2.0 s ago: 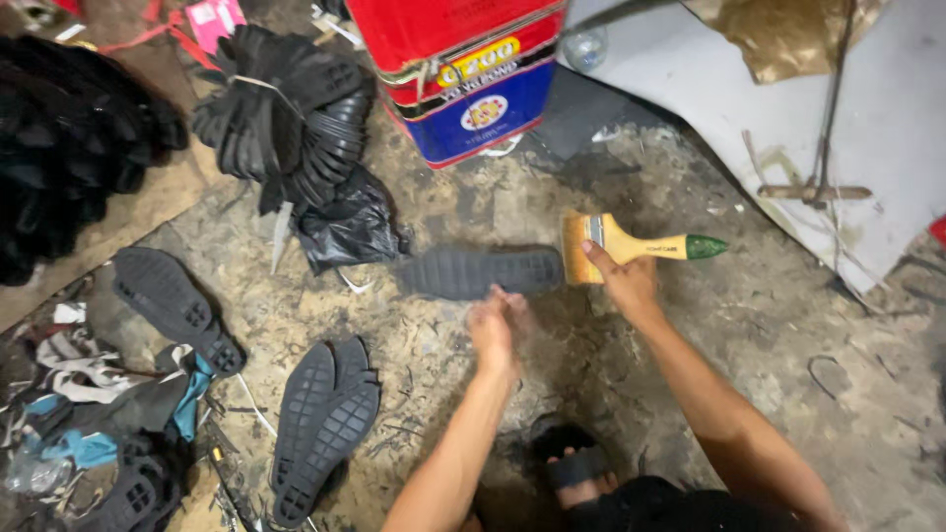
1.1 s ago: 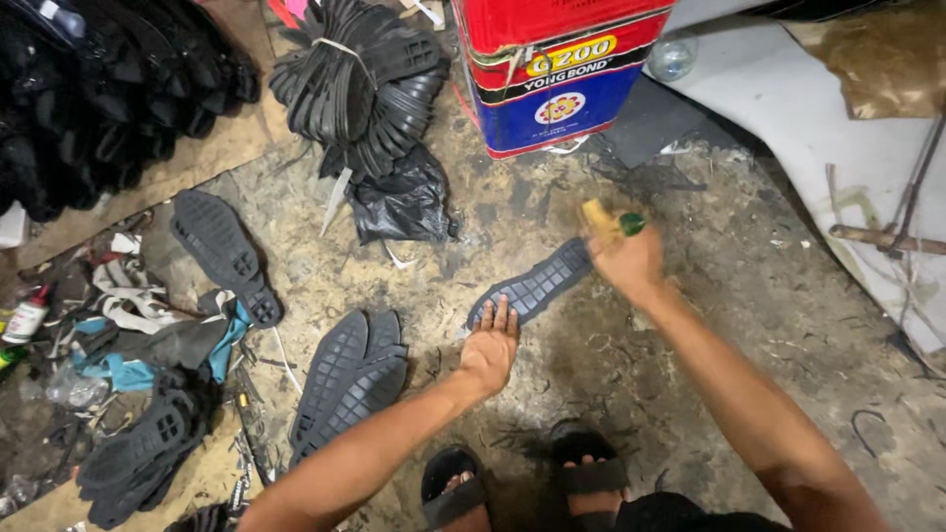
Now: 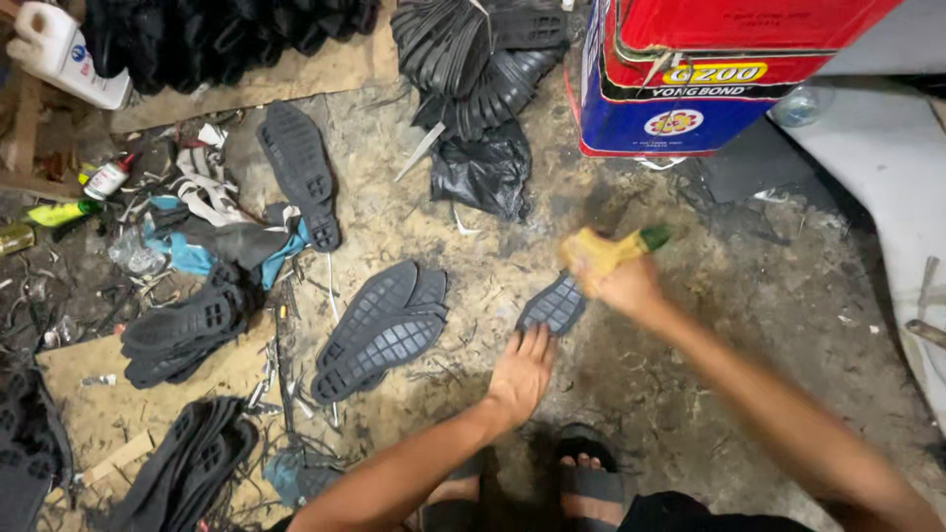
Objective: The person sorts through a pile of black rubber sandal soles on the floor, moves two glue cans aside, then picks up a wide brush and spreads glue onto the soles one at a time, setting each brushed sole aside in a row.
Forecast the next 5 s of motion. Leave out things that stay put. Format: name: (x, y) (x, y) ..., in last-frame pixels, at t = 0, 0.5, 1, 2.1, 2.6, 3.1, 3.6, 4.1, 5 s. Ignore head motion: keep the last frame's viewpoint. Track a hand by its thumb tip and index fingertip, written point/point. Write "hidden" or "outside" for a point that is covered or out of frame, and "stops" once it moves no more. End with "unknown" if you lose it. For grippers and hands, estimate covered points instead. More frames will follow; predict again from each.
wide wooden brush with green tip: (603, 253) (571, 290) (620, 239) (638, 305) (620, 273) (698, 213) (743, 280) (604, 282) (765, 313)
black rubber sandal sole: (559, 301) (569, 280) (565, 293) (622, 278) (616, 280) (618, 281) (637, 276) (607, 257) (599, 179)
left hand: (544, 366)/(547, 329) (525, 380)/(541, 344) (540, 370)/(547, 336) (572, 367)/(581, 332) (566, 371)/(582, 337) (566, 374)/(582, 337) (594, 331)/(599, 294) (575, 370)/(580, 331) (593, 182)/(576, 171)
right hand: (575, 276)/(577, 266) (560, 289)/(566, 271) (605, 254)/(614, 234) (622, 308)/(629, 285) (624, 274)/(640, 246) (651, 247)/(667, 231) (713, 259)/(726, 259) (595, 290)/(601, 275) (731, 294)/(744, 290)

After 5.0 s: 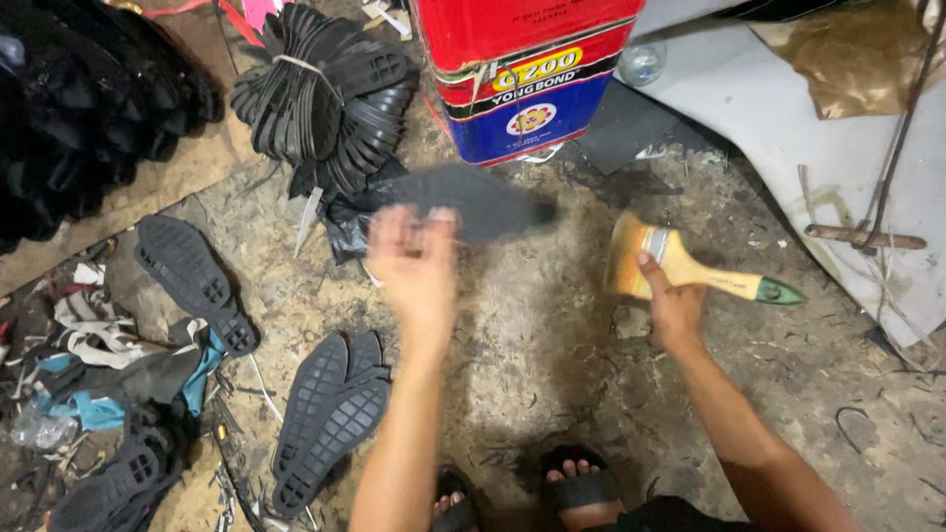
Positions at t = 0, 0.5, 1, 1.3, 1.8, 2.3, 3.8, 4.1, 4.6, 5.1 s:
wide wooden brush with green tip: (680, 266) (703, 247) (724, 244) (714, 236) (695, 243) (684, 242) (640, 275) (624, 293) (552, 268) (551, 295)
black rubber sandal sole: (466, 204) (192, 390) (437, 228) (297, 347) (512, 281) (154, 262) (173, 247) stops
black rubber sandal sole: (337, 440) (337, 440) (337, 440) (337, 440) (337, 440) (337, 440) (474, 258) (546, 272) (546, 283) (549, 274)
left hand: (454, 213)/(436, 206) (380, 347)/(343, 336) (427, 324)/(393, 274) (435, 351)/(405, 330) (502, 301)/(503, 289) (175, 340)/(169, 332) (503, 302)/(487, 279) (560, 351)/(545, 320) (550, 388)/(541, 347) (555, 387)/(543, 349)
right hand: (644, 260)/(656, 250) (668, 239)/(684, 229) (688, 232)/(708, 215) (681, 231)/(699, 214) (661, 240)/(679, 222) (648, 243)/(666, 222) (609, 279)/(620, 277) (588, 303)/(602, 300) (543, 280)/(544, 263) (555, 293)/(554, 275)

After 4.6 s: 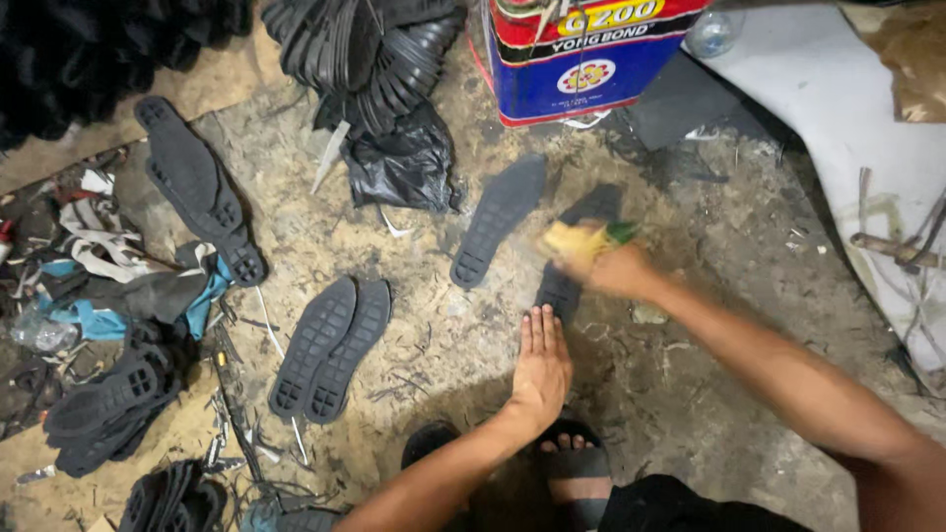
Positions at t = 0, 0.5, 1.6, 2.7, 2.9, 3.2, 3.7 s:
wide wooden brush with green tip: (579, 241) (573, 269) (749, 236) (671, 154) (574, 256) (705, 172) (771, 240)
black rubber sandal sole: (576, 254) (579, 246) (609, 226) (589, 242) (590, 238) (596, 234) (433, 181)
left hand: (556, 362)/(553, 321) (560, 362)/(554, 323) (590, 247)/(572, 248) (559, 341)/(559, 320) (565, 345)/(563, 321) (570, 306)/(557, 274) (392, 195)/(388, 181)
right hand: (569, 252)/(571, 235) (577, 267)/(578, 249) (708, 219)/(724, 212) (631, 165)/(633, 158) (568, 266)/(572, 251) (665, 165)/(675, 167) (733, 226)/(757, 215)

